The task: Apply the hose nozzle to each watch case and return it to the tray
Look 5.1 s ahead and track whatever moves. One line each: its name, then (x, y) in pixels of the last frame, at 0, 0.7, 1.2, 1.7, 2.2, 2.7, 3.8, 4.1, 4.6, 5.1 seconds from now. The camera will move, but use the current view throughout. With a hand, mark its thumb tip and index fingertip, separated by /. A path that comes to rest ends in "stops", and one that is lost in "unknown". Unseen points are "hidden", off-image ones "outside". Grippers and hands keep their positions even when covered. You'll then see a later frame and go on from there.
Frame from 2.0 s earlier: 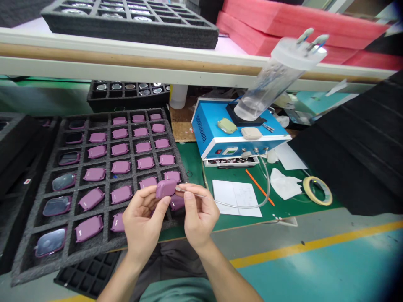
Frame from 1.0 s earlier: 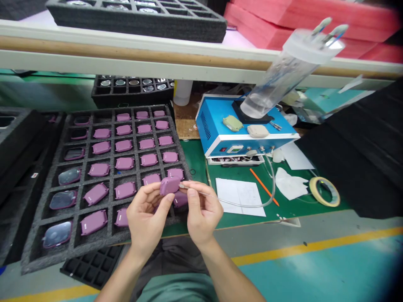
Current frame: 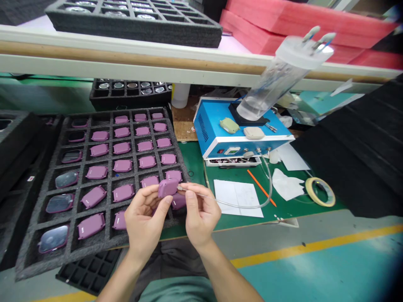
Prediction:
purple watch case: (168, 187) (93, 130) (95, 127) (98, 125) stops
purple watch case: (54, 239) (54, 239) (54, 239) (68, 250) (138, 193) (171, 194) (173, 194) (173, 194) (170, 193) (169, 192)
clear hose with metal nozzle: (181, 188) (176, 200) (174, 203) (173, 207) (181, 200) (177, 195) stops
left hand: (171, 195)/(161, 187) (100, 120)/(94, 118) (104, 138)/(97, 127) (52, 279)/(63, 268) (126, 203)/(128, 187) (172, 203)/(170, 192) (173, 201)/(172, 190) stops
right hand: (188, 192)/(184, 189) (182, 200)/(183, 198) unknown

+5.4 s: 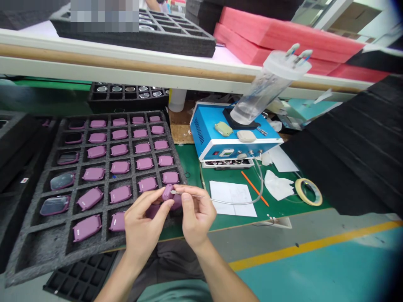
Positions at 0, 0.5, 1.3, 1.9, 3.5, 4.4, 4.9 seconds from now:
purple watch case: (167, 193) (168, 193) (168, 192) (168, 193) hidden (172, 183) (168, 182)
clear hose with metal nozzle: (174, 192) (175, 192) (175, 193) (175, 192) (177, 183) stops
right hand: (186, 194)/(182, 192) (186, 194)/(183, 192) (186, 194)/(183, 191) (187, 194)/(184, 192) (183, 179)/(182, 177) (182, 177)/(182, 174) (182, 180)/(183, 177)

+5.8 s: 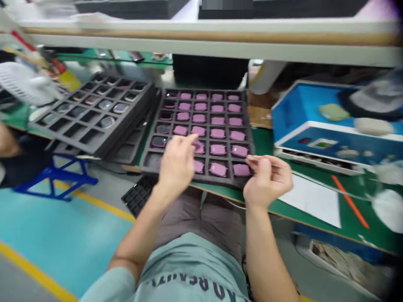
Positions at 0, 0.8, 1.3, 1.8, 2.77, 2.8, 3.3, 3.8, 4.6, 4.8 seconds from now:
purple watch case: (197, 145) (156, 156) stops
purple watch case: (159, 142) (159, 145) hidden hidden (212, 140) (214, 138) (246, 144) (250, 146) (248, 148) (252, 148)
clear hose with metal nozzle: (250, 161) (247, 162) (253, 147) (246, 145) (253, 151) (254, 150) (270, 147) (265, 147) (261, 147) (265, 148)
left hand: (188, 148)/(194, 138) (160, 150)/(163, 146) unknown
right hand: (262, 157)/(262, 158) (261, 159)/(259, 158) (263, 136)/(260, 139) (259, 133)/(257, 138) (267, 150)/(264, 149) (268, 150)/(265, 149) (282, 151)/(276, 148) (275, 154)/(274, 150) (272, 153)/(271, 150) (271, 152)/(270, 149)

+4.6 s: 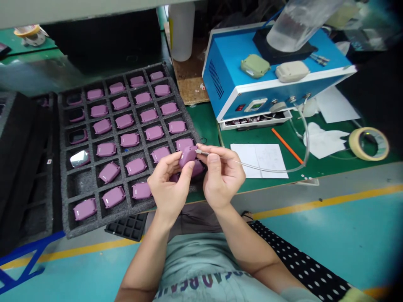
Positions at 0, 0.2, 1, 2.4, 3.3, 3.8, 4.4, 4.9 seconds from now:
clear hose with metal nozzle: (200, 152) (204, 150) (204, 143) (199, 151) (199, 151) (199, 151) (200, 152) (200, 147)
left hand: (194, 162)/(184, 153) (194, 160)/(184, 152) (191, 156)/(183, 141) (188, 164)/(184, 149) (188, 165)/(185, 149) (188, 165)/(185, 148) (188, 165)/(185, 149) (187, 161)/(182, 146)
right hand: (213, 155)/(211, 151) (212, 154)/(210, 150) (216, 146)/(210, 143) (210, 156)/(208, 151) (210, 156)/(209, 151) (211, 156)/(209, 152) (211, 155)/(209, 152) (212, 150)/(207, 147)

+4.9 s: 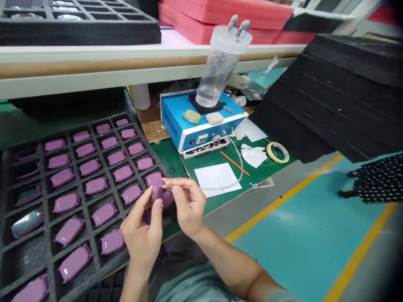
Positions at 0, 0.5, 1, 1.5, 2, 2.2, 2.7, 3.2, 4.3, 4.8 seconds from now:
purple watch case: (158, 190) (158, 189) (157, 192) (158, 190) (158, 191) (158, 193) (157, 193) (156, 199) hidden (21, 271)
purple watch case: (27, 223) (27, 223) (27, 223) (27, 223) (27, 223) (27, 223) (27, 223) (27, 223) (34, 231) (145, 196)
clear hose with metal nozzle: (166, 186) (166, 185) (165, 186) (166, 186) (165, 186) (165, 189) (165, 189) (167, 194) (168, 205) (167, 193)
left hand: (159, 199)/(152, 186) (157, 200)/(150, 187) (157, 200)/(149, 187) (158, 200)/(150, 186) (159, 201)/(151, 187) (159, 202)/(153, 188) (159, 202)/(152, 188) (160, 209)/(159, 194) (54, 227)/(59, 213) (149, 196)/(142, 187)
right hand: (175, 187)/(171, 185) (175, 186)/(171, 183) (175, 186)/(170, 183) (175, 186)/(171, 184) (175, 188)/(172, 185) (175, 188)/(172, 187) (175, 188)/(171, 186) (177, 193)/(174, 191) (174, 201)/(176, 198) (179, 195)/(176, 193)

